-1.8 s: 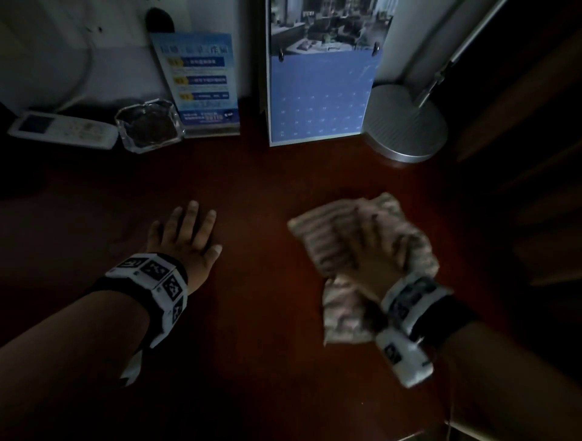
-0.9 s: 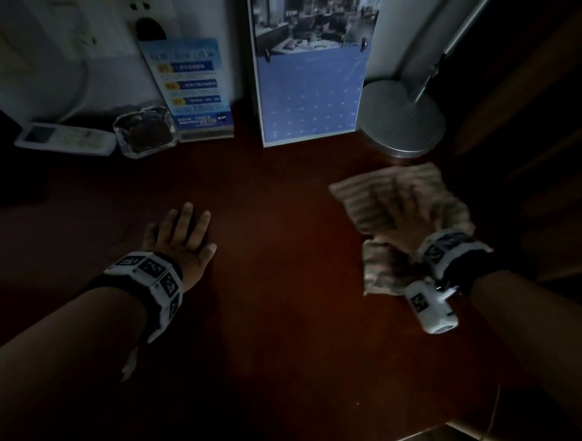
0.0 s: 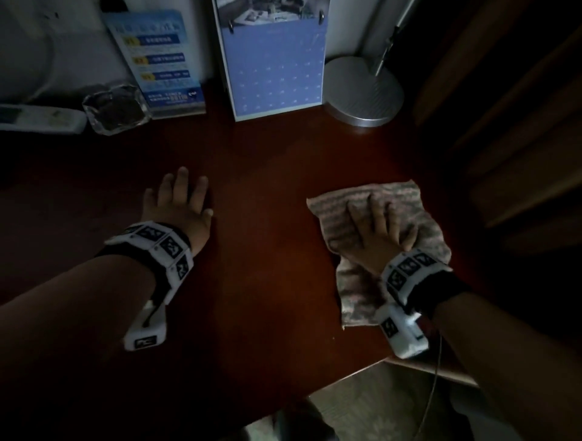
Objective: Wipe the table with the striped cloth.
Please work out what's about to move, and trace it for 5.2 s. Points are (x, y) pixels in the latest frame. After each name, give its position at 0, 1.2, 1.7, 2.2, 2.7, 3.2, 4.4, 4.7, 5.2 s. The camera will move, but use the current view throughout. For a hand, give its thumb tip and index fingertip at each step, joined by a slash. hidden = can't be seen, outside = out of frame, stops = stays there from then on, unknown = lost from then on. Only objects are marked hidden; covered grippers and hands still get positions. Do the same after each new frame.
striped cloth: (377, 244) (338, 321) (403, 251) (441, 225) (461, 282) (296, 350) (366, 320) (450, 272) (334, 256)
left hand: (209, 207)/(200, 175) (246, 225)/(233, 193) (245, 223)/(232, 192) (246, 224)/(232, 192) (228, 244)/(224, 206) (168, 300)/(159, 256) (170, 297)/(160, 257) (161, 291)/(145, 266) (171, 301)/(152, 259)
right hand: (329, 242)/(348, 201) (290, 354)/(315, 299) (346, 255)/(368, 206) (406, 225)/(432, 195) (402, 281)/(443, 260) (230, 372)/(281, 303) (328, 323)/(360, 276) (409, 265)/(442, 242) unknown

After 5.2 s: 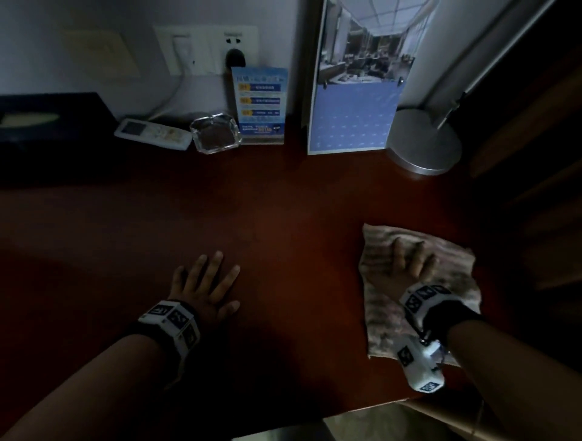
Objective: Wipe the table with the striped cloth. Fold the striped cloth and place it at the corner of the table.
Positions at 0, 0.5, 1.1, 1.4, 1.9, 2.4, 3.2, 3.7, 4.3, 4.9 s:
striped cloth: (383, 289) (281, 256) (223, 276) (136, 242) (222, 245) (44, 257) (175, 323) (155, 330) (138, 330) outside
left hand: (239, 302)/(228, 263) (210, 275)/(217, 247) (244, 284)/(245, 251) (177, 243)/(152, 208) (248, 272)/(246, 223) (99, 256)/(67, 223) (151, 328)/(161, 290) (88, 350)/(95, 328) (183, 410)/(188, 386) outside

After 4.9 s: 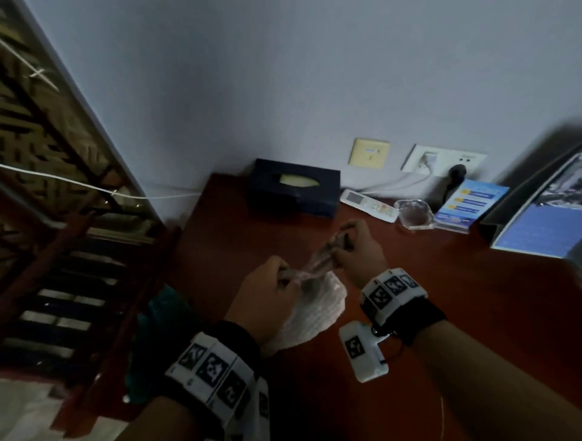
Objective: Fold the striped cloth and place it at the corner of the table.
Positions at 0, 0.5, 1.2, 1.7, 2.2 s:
striped cloth: (311, 296) (197, 191) (205, 255) (206, 249) (205, 242)
left hand: (295, 275)/(291, 278) (181, 214)/(178, 212) (178, 256)/(178, 263) (193, 284)/(202, 259) (193, 273)/(198, 248)
right hand: (335, 251)/(338, 229) (228, 183)/(213, 166) (226, 227)/(224, 209) (211, 275)/(223, 240) (208, 268)/(222, 229)

